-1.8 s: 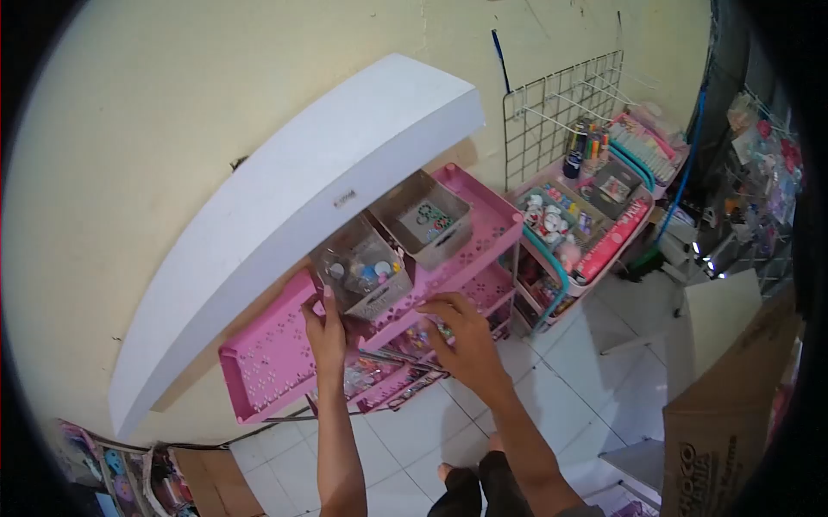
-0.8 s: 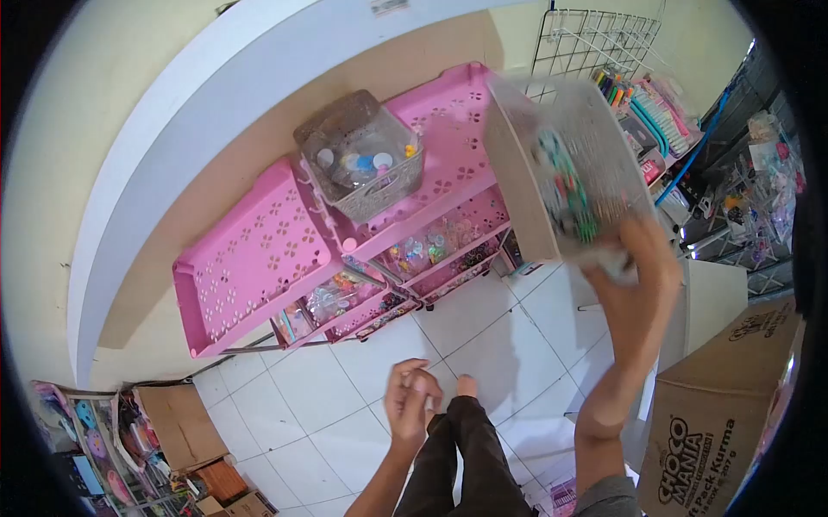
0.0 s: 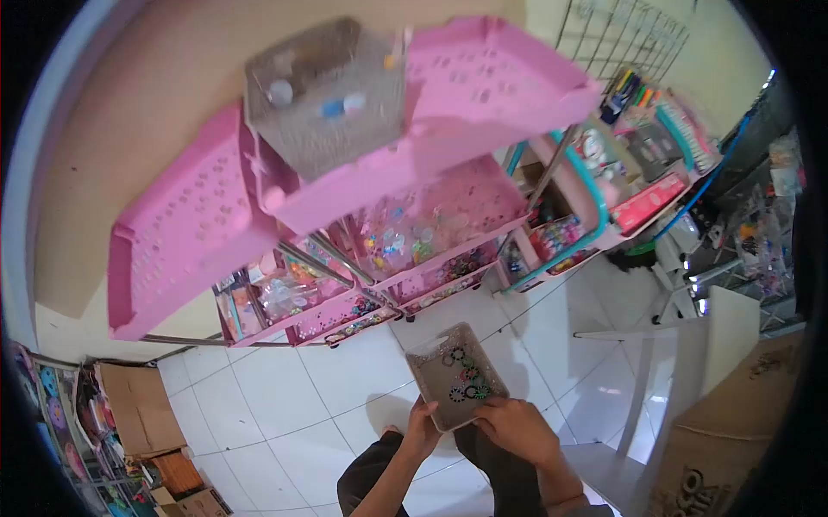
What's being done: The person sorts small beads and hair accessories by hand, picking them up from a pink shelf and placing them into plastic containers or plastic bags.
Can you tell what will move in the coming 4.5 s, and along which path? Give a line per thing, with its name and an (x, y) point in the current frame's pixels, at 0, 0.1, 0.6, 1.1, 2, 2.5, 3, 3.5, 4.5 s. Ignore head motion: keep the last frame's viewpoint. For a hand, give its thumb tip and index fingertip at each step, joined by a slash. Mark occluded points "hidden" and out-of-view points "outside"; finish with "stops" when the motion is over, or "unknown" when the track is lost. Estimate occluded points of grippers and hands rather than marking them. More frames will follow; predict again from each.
grey plastic basket of hair ties: (457, 376) (446, 370) (432, 345) (438, 332) (444, 321) (447, 322) (430, 341) (393, 345) (379, 342)
bunch of dark beaded hair ties with yellow charm: (462, 266) (462, 266) (462, 266) (462, 266) (456, 255) (442, 316) (422, 344) hidden hidden
left hand: (433, 403)/(444, 386) (427, 394)/(431, 379) (421, 367)/(421, 356) (430, 353)/(425, 339) (435, 341)/(420, 328) (436, 340)/(421, 325) (418, 356)/(408, 342) (394, 365)/(377, 356) (369, 363)/(361, 353)
right hand: (478, 425)/(480, 419) (468, 411)/(468, 406) (438, 379)/(439, 373) (457, 278)/(459, 245) (454, 260)/(454, 252) (441, 319)/(437, 313) (407, 346)/(399, 341) (360, 314)/(348, 285) (349, 313)/(343, 306)

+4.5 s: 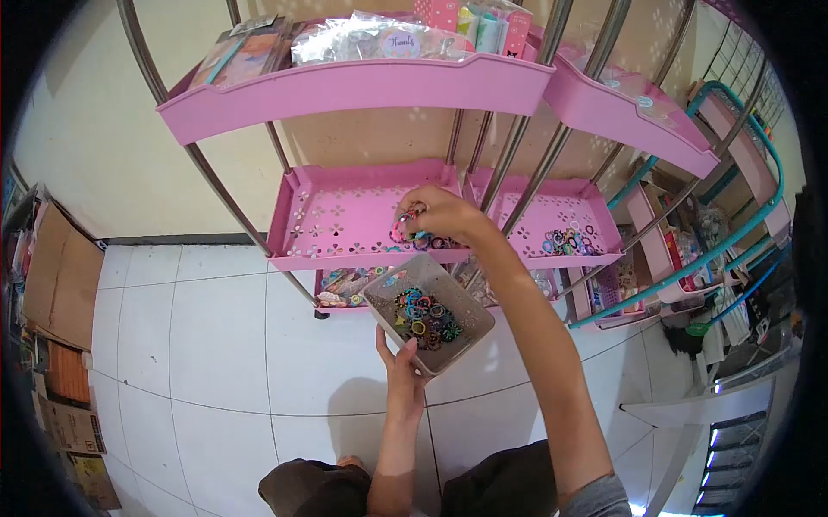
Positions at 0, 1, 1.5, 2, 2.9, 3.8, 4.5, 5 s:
grey plastic basket of hair ties: (428, 313) (422, 319) (433, 323) (433, 321) (446, 322) (438, 326) (487, 336) (517, 344)
bunch of blue, red and black hair ties: (413, 225) (417, 325) hidden hidden hidden hidden hidden hidden
left hand: (409, 337)/(387, 323) (401, 352)/(387, 331) (416, 354)/(399, 335) (425, 354)/(396, 335) (430, 351)/(407, 330) (431, 360)/(398, 341) (473, 369)/(437, 338) (502, 371)/(478, 346)
right hand: (406, 237)/(399, 223) (433, 245)/(433, 228) (431, 237)/(428, 225) (419, 247)/(418, 237) (450, 328)/(437, 318) (425, 222)/(423, 212) (540, 309)/(531, 295) (551, 256)/(559, 219)

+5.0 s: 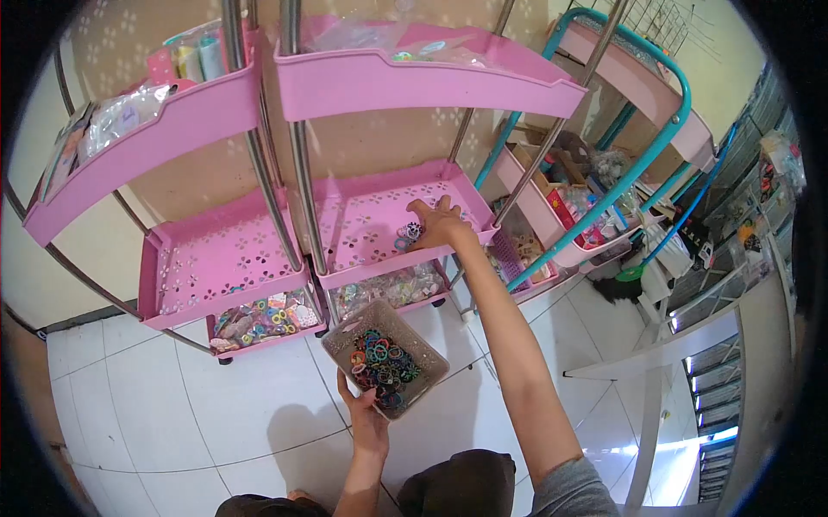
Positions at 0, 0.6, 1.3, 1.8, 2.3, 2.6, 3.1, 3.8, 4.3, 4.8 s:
grey plastic basket of hair ties: (384, 358) (406, 328) (404, 322) (402, 314) stops
bunch of multicoloured beaded hair ties: (414, 233) (413, 239) (431, 208) (409, 286) (404, 306) hidden hidden hidden hidden hidden
bunch of pastel and purple hair ties: hidden hidden (413, 243) (413, 243) (404, 237) (414, 236) (429, 235) (425, 247) (400, 306) hidden
left hand: (369, 391)/(346, 367) (384, 353)/(375, 332) (385, 343)/(373, 323) (388, 333)/(384, 313) (386, 332)/(367, 311) (392, 331)/(371, 309) (390, 331)/(378, 313) (382, 326)/(378, 308) stops
right hand: (410, 253)/(413, 210) (420, 241)/(403, 232) (427, 223)/(421, 212) (417, 312)/(408, 299) (406, 258)/(405, 243) (436, 248)/(430, 214) (430, 249)/(431, 231) (425, 257)/(416, 248) (416, 233)/(408, 208) (424, 247)/(420, 240)

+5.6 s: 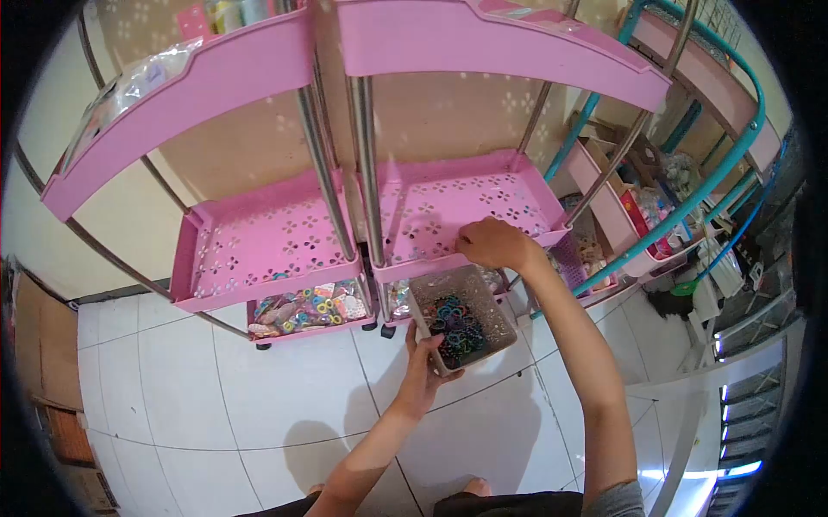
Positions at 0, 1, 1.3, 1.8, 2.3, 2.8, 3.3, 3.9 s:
grey plastic basket of hair ties: (461, 318) (444, 317) (447, 317) (447, 323) (445, 321) (451, 333) (434, 353) (461, 357)
left hand: (438, 339)/(421, 319) (419, 335)/(414, 316) (422, 337)/(418, 316) (422, 343)/(422, 320) (421, 339)/(432, 323) (425, 360)/(425, 340) (415, 385)/(390, 362) (423, 396)/(399, 355)
right hand: (454, 245)/(469, 243) (478, 243)/(471, 238) (481, 233)/(474, 219) (475, 259)/(458, 244) (419, 264)/(413, 259) (499, 194)/(500, 171) (481, 280)/(475, 245) (515, 387)/(490, 329)

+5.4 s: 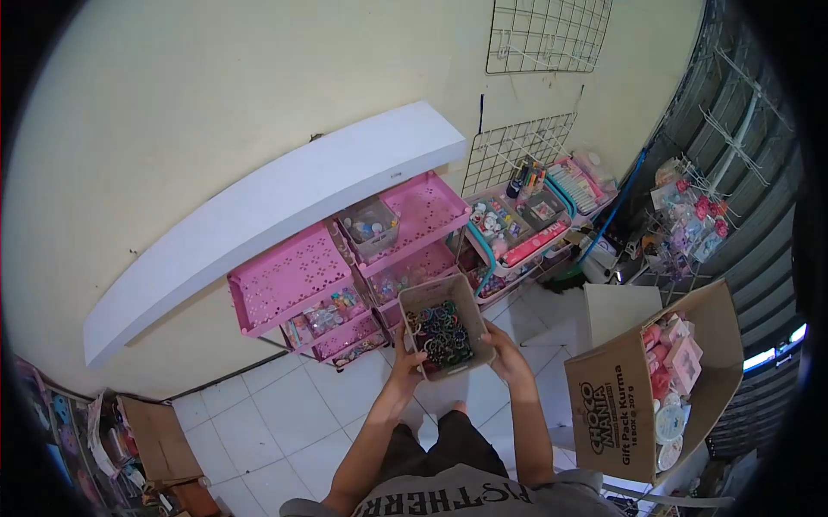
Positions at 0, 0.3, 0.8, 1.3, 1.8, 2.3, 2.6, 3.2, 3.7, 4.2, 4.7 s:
grey plastic basket of hair ties: (445, 327) (461, 279) (446, 195) (436, 205) (430, 200) stops
grey plastic basket with an orange clip: (369, 226) (369, 226) (369, 226) (372, 232) (406, 257) (349, 334) (312, 387) (303, 416) (302, 433) (330, 429) (342, 415)
clear packets with yellow and pink accessories: hidden hidden hidden hidden (405, 253) (346, 325) (331, 351) (295, 411) (297, 448) (335, 442) (335, 420)
clear packet with blue accessory: hidden hidden hidden hidden (405, 256) (343, 331) (330, 365) (307, 428) (296, 440) (311, 427) (327, 411)
left hand: (426, 355)/(402, 321) (428, 292)/(423, 283) (356, 231)/(341, 247) (352, 246)/(347, 247) (398, 292)/(399, 299) (350, 373)/(306, 356) (318, 423)/(278, 393) (294, 450)/(277, 419) (301, 470)/(268, 433) (324, 461)/(288, 427) (331, 448)/(311, 420)
right hand: (482, 335)/(469, 319) (494, 289)/(482, 279) (466, 185)/(458, 188) (454, 191)/(451, 186) (448, 270)/(439, 247) (396, 323)/(378, 295) (300, 377)/(275, 362) (306, 407)/(298, 393) (311, 445)/(301, 438) (331, 435)/(323, 427) (344, 416)/(335, 396)

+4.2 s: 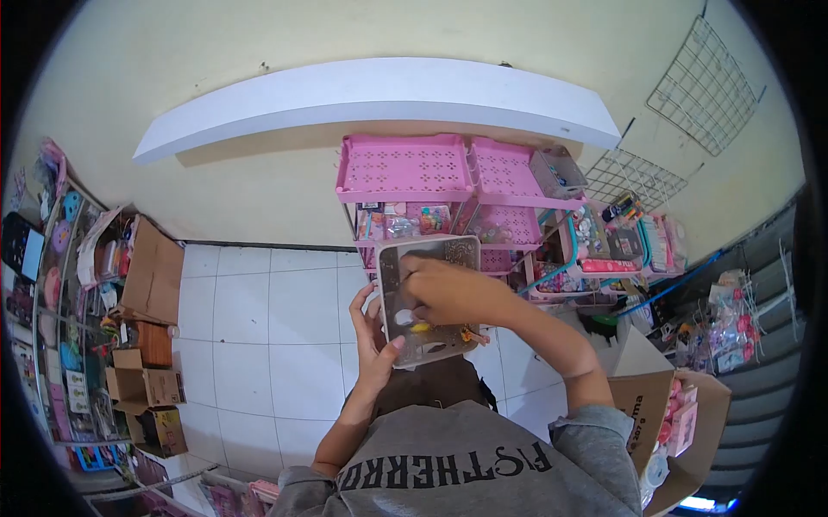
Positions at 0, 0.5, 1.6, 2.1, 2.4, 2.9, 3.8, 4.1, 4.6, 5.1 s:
grey plastic basket with an orange clip: (428, 302) (429, 301) (489, 341) (495, 313) (490, 245) (509, 165) (527, 163) stops
clear packets with yellow and pink accessories: (418, 322) (445, 293) (512, 327) (532, 309) (581, 292) (602, 262) (564, 229) (578, 233) (605, 278) (578, 277)
clear packet with blue accessory: (412, 290) (443, 280) hidden hidden hidden hidden (551, 245) (545, 253) (556, 245) (564, 258)
left hand: (403, 335)/(369, 285) (401, 330)/(384, 296) (481, 354)/(458, 346) (482, 325)/(466, 310) (478, 258)/(464, 244) (504, 154)/(490, 155) (547, 234)/(545, 224) (547, 251)/(542, 233) (566, 257)/(564, 253) (560, 262)/(569, 242)
right hand: (420, 311)/(415, 300) (459, 292)/(461, 267) (515, 327)/(520, 326) (537, 310)/(540, 313) (582, 294)/(586, 286) (607, 262)/(607, 262) (574, 230)/(574, 224) (593, 235)/(592, 229) (610, 258)/(603, 250) (580, 261)/(574, 254)

